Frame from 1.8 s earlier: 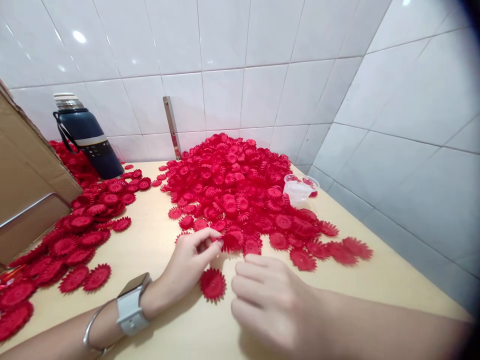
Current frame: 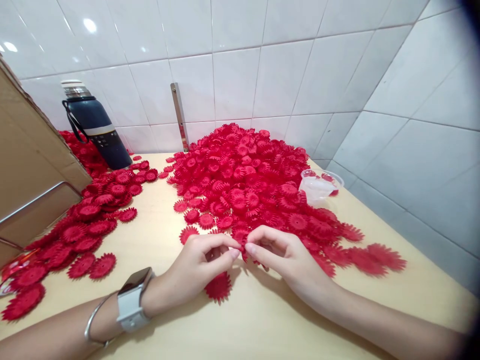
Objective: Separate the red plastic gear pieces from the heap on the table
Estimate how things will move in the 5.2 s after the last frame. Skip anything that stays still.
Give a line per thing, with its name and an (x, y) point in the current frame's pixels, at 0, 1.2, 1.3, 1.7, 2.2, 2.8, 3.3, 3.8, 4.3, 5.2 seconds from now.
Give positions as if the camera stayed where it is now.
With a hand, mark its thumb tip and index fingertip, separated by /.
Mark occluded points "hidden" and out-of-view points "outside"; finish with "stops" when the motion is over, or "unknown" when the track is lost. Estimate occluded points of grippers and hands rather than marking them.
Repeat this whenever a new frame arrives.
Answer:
red plastic gear stack: (218, 286) (218, 286) (218, 286) (218, 286) (234, 256) (242, 247) (245, 250) (243, 248) (244, 253) (240, 256)
red plastic gear piece: (245, 250) (220, 238) (218, 238) (216, 240) (216, 240) hidden hidden hidden hidden hidden
left hand: (236, 253)/(242, 260) (217, 234)/(217, 243) (213, 232)/(215, 240) (208, 216)/(208, 218) (217, 220)/(217, 210) (241, 261)/(242, 238) (242, 267)/(245, 243) (242, 265)/(242, 243) (244, 269)/(245, 250) (244, 270)/(248, 257)
right hand: (244, 246)/(248, 255) (255, 263)/(260, 265) (255, 258)/(262, 261) (258, 233)/(259, 232) (247, 272)/(236, 282) (250, 255)/(248, 267) (246, 252)/(250, 264) (247, 250)/(246, 260) (248, 244)/(247, 257) (246, 252)/(244, 257)

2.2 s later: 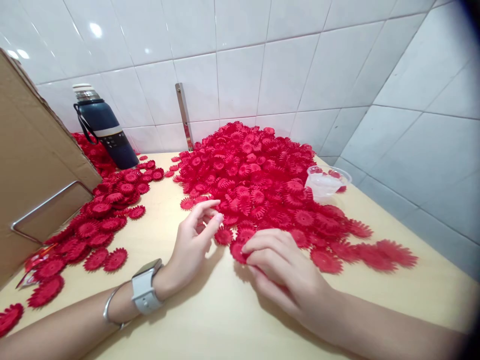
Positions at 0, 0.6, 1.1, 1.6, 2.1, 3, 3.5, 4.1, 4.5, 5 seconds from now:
red plastic gear stack: (241, 250) (249, 241) (251, 245) (250, 243) (250, 247) (247, 250) (250, 253) stops
left hand: (223, 216)/(223, 206) (248, 254)/(248, 233) (249, 260)/(251, 237) (248, 258)/(249, 237) (251, 263)/(252, 244) (251, 263)/(255, 251) (251, 264)/(257, 253) (253, 267)/(254, 259) stops
right hand: (254, 265)/(244, 274) (257, 249)/(255, 260) (253, 246)/(257, 258) (254, 244)/(253, 254) (254, 239)/(254, 251) (253, 246)/(251, 251) (255, 249)/(255, 254) (254, 246)/(255, 257) (254, 247)/(258, 258) (255, 249)/(262, 258)

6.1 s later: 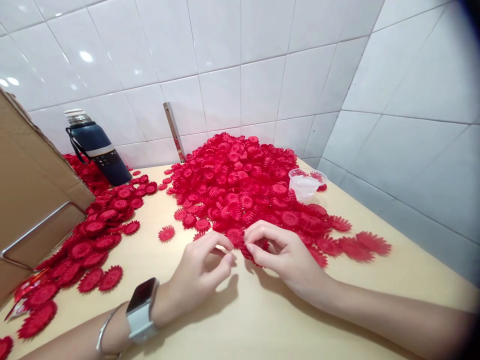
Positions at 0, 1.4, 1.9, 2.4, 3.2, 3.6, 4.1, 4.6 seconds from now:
red plastic gear stack: (247, 251) (235, 257) (239, 261) (234, 253) (232, 251) (236, 262) (243, 262) (242, 262)
left hand: (232, 256)/(237, 255) (233, 259)/(231, 267) (234, 264)/(231, 272) (225, 254)/(223, 263) (225, 248)/(222, 261) (230, 255)/(230, 264) (241, 270)/(242, 267) (244, 277)/(243, 272)
right hand: (250, 251)/(250, 257) (243, 269)/(255, 267) (244, 278)/(250, 274) (255, 247)/(264, 256) (252, 243)/(257, 239) (243, 268)/(236, 269) (240, 256)/(243, 263) (246, 260)/(247, 267)

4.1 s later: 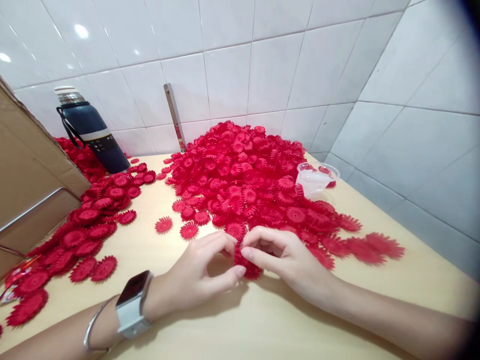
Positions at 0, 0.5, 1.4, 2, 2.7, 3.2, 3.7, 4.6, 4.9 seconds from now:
red plastic gear stack: hidden hidden hidden hidden (235, 240) (240, 240) (242, 240) (233, 244) (217, 222)
left hand: (241, 268)/(242, 264) (244, 275)/(243, 269) (227, 250)/(231, 260) (209, 234)/(209, 242) (226, 243)/(233, 247) (236, 247)/(245, 246) (240, 256)/(247, 251) (220, 241)/(226, 246) (207, 223)/(210, 229)
right hand: (241, 254)/(244, 261) (247, 258)/(248, 265) (251, 259)/(256, 264) (251, 245)/(256, 249) (242, 264)/(234, 265) (242, 249)/(243, 249) (241, 252)/(245, 252) (251, 265)/(254, 264) (251, 248)/(259, 255)

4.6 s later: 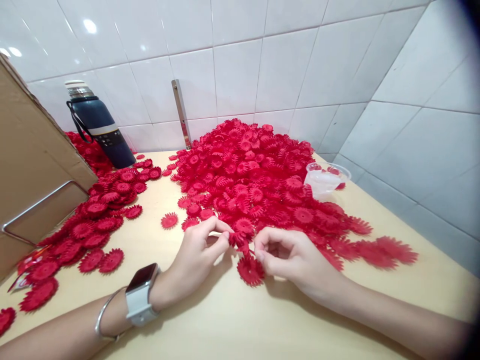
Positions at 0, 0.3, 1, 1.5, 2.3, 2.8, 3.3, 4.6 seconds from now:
red plastic gear stack: (240, 241) (223, 219) (246, 244) (242, 242) hidden hidden hidden hidden
left hand: (227, 238)/(233, 244) (213, 220)/(216, 226) (234, 244)/(240, 247) (225, 235)/(229, 242) (240, 263)/(239, 271) (239, 261)/(237, 270) (226, 225)/(228, 212) (246, 249)/(245, 258)
right hand: (258, 263)/(262, 262) (259, 246)/(266, 253) (256, 258)/(262, 267) (270, 256)/(278, 261) (260, 238)/(265, 250) (262, 240)/(252, 218) (261, 226)/(257, 235) (248, 255)/(269, 288)

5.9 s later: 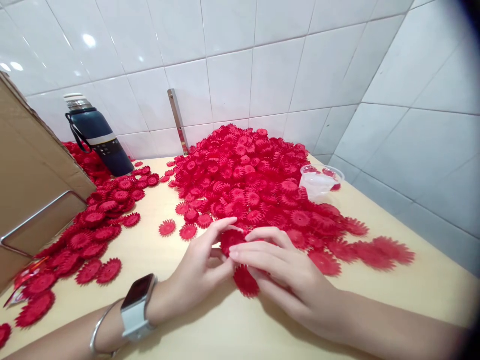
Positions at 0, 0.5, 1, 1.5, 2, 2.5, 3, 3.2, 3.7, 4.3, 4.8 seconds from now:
red plastic gear stack: (232, 241) (241, 249) (243, 253) (244, 256) (247, 262) (249, 257) (249, 245) (249, 246) (249, 242) (243, 249) (246, 258)
left hand: (240, 255)/(238, 226) (244, 263)/(246, 241) (247, 268)/(247, 242) (249, 272)/(246, 247) (258, 288)/(243, 258) (235, 259)/(246, 270) (229, 244)/(239, 254) (227, 241)/(236, 253) (216, 229)/(220, 241) (236, 248)/(244, 255) (246, 269)/(246, 269)
right hand: (255, 266)/(232, 259) (250, 252)/(246, 259) (250, 254)/(246, 259) (247, 267)/(249, 267) (251, 267)/(255, 277) (260, 268)/(270, 280) (277, 256)/(289, 264) (277, 254)/(289, 262) (277, 230)/(287, 238) (248, 255)/(246, 254) (248, 258)/(251, 267)

